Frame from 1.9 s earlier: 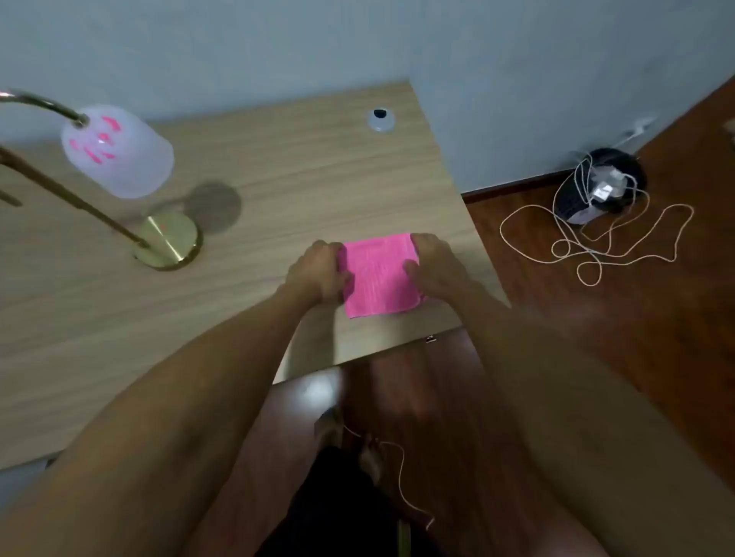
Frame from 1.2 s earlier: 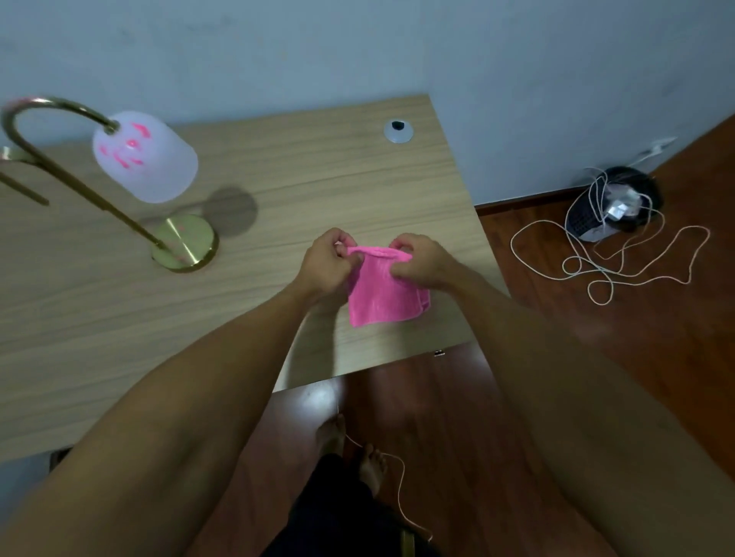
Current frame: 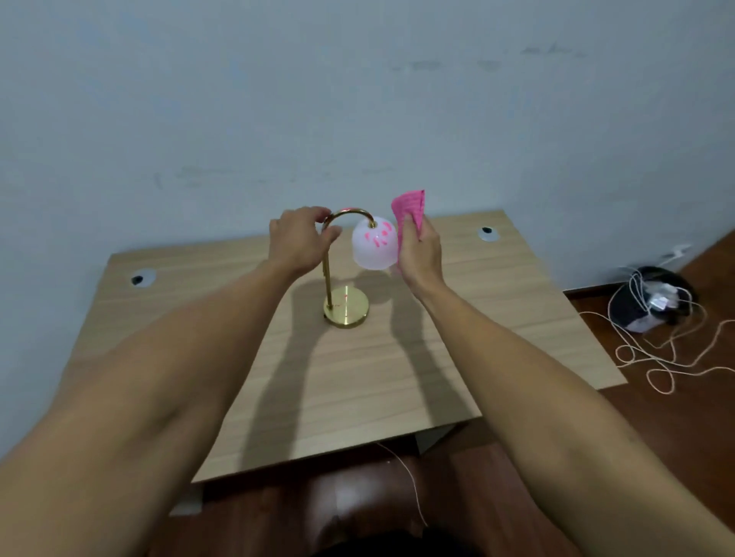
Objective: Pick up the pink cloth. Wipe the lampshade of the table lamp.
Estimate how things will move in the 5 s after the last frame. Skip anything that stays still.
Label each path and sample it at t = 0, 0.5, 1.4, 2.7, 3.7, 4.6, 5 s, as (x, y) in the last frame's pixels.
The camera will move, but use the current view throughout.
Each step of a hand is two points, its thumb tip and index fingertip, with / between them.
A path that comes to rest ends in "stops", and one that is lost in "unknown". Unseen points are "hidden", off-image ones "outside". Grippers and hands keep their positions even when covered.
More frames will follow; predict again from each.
pink cloth: (409, 211) (393, 218) (397, 242) (372, 236) (375, 249) (393, 305) (412, 238)
left hand: (337, 223)/(330, 215) (329, 217)/(332, 225) (325, 216)/(327, 232) stops
right hand: (408, 216)/(395, 219) (389, 221)/(376, 228) (384, 243)/(391, 237) (349, 261)/(356, 231) (367, 282)/(367, 248) (393, 303)/(393, 283) (418, 229)/(409, 230)

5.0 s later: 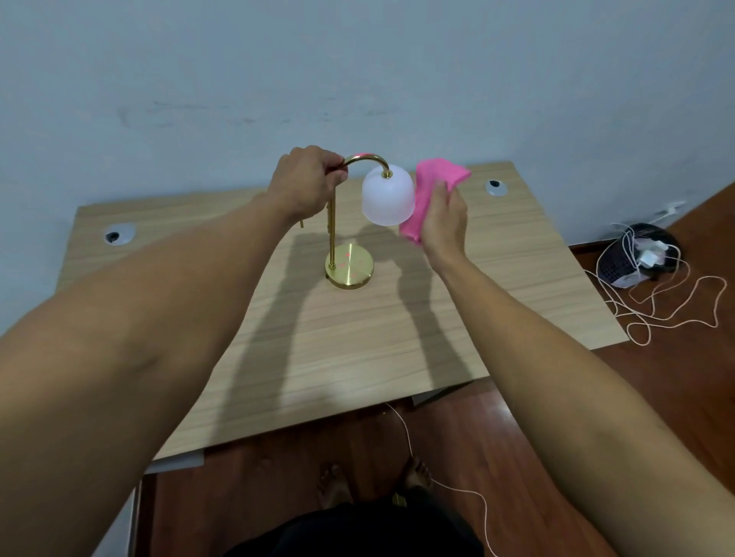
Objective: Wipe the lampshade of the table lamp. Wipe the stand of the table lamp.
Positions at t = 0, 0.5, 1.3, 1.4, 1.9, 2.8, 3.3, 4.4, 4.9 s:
pink cloth: (432, 191) (413, 220) (411, 182) (390, 186) (395, 233) (419, 219) (372, 168) (371, 177) (364, 181)
left hand: (343, 172)/(343, 183) (342, 171)/(340, 184) (343, 173)/(344, 182) (342, 172)/(343, 180) (343, 175)/(343, 183) (348, 188)/(330, 149) (309, 217)/(307, 218) (305, 217)/(305, 221) (304, 217)/(305, 225)
right hand: (441, 180)/(428, 181) (407, 224)/(404, 213) (384, 201)/(394, 180) (365, 216)/(369, 184) (384, 267)/(372, 235) (442, 190)/(419, 205) (338, 160)/(345, 149) (346, 186)/(347, 151) (335, 215)/(330, 181)

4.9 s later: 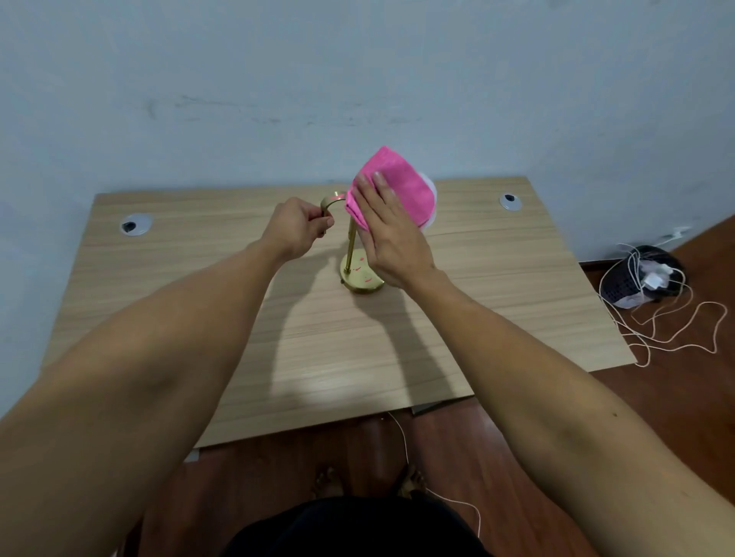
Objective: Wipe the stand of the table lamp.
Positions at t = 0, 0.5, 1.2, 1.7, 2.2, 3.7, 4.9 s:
pink cloth: (393, 189) (372, 224) (400, 208) (389, 172) (364, 269) (362, 238) (336, 228)
right hand: (361, 221)/(359, 187) (403, 192)/(387, 201) (442, 193)/(417, 196) (372, 191)/(383, 157) (393, 231)/(375, 241) (377, 224)/(356, 228) (343, 222)/(321, 228)

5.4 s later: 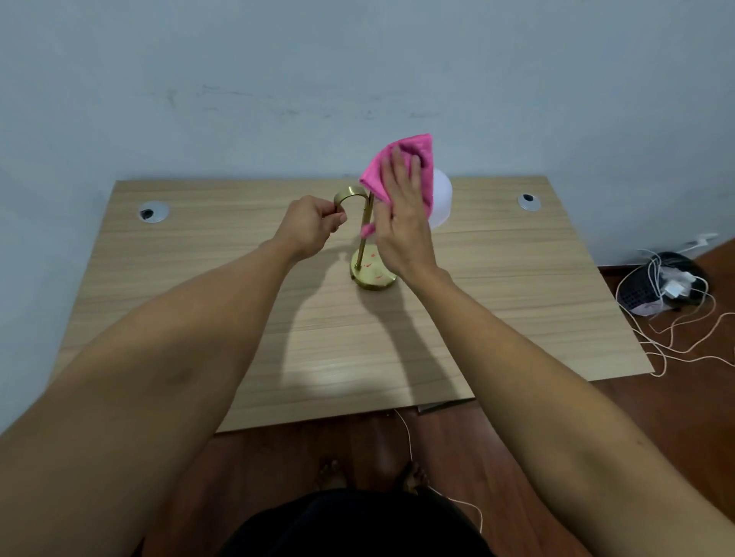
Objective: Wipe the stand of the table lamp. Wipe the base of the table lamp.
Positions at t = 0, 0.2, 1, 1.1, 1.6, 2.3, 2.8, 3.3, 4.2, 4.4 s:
pink cloth: (400, 172) (382, 206) (375, 207) (368, 231) (407, 273) (394, 252) (395, 258) (400, 256) (391, 241) (392, 255)
left hand: (341, 216)/(339, 227) (339, 217)/(336, 230) (339, 215)/(337, 227) (339, 214)/(339, 226) (349, 235)/(334, 225) (375, 227)/(369, 237) stops
right hand: (382, 198)/(390, 161) (372, 227)/(369, 188) (368, 225)/(363, 195) (370, 224)/(357, 214) (424, 254)/(409, 264) (376, 268)/(368, 251) (388, 282)/(375, 266) (392, 275)/(381, 261) (379, 258)/(367, 246) (382, 281)/(369, 265)

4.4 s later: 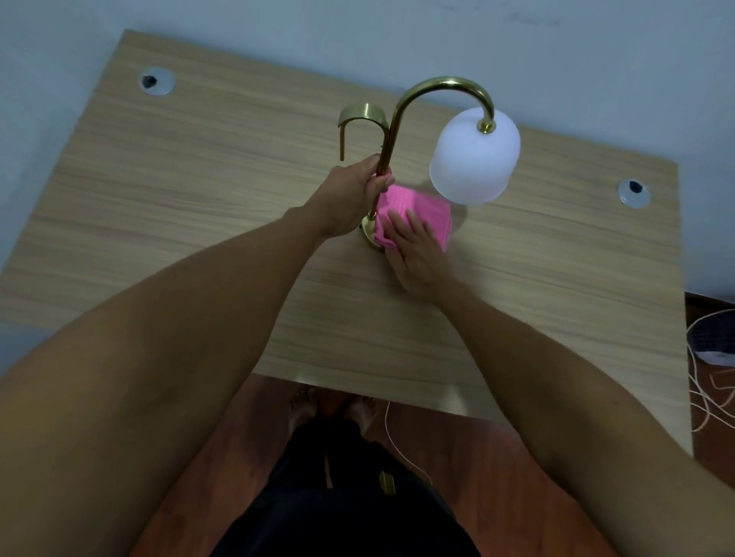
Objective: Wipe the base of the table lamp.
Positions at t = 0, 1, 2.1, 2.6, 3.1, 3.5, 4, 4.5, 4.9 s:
pink cloth: (413, 217) (427, 246) (430, 221) (373, 255) (445, 233) (395, 240) (457, 234) (330, 247) (367, 244)
right hand: (389, 246)/(383, 220) (392, 256)/(409, 228) (397, 223)/(405, 204) (355, 251)/(344, 251) (471, 222)/(452, 217) (358, 264)/(359, 243) (455, 226)/(438, 210) (310, 258)/(330, 235) (384, 272)/(378, 251)

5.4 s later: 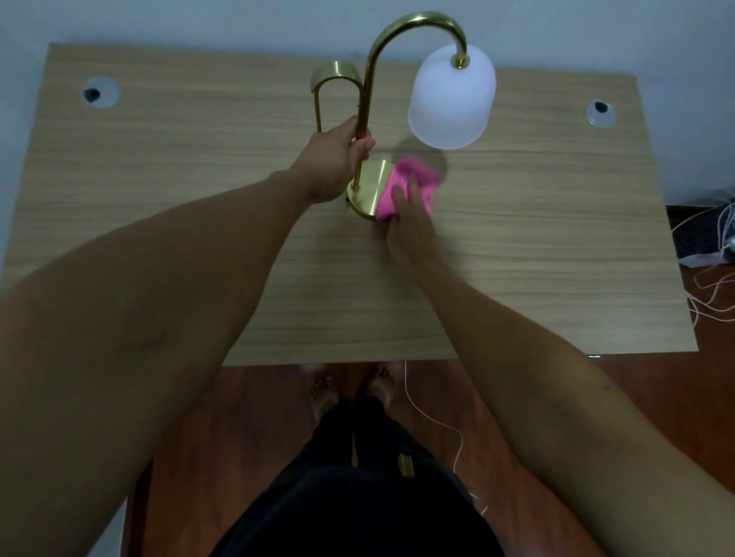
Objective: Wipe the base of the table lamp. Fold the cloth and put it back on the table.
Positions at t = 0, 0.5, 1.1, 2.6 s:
pink cloth: (408, 187) (311, 246) (353, 237) (563, 286)
left hand: (369, 137)/(367, 145) (369, 138)/(367, 147) (315, 205)/(322, 240) (551, 273)/(530, 251)
right hand: (395, 217)/(398, 189) (319, 234)/(311, 229) (371, 211)/(357, 213) (612, 267)/(607, 258)

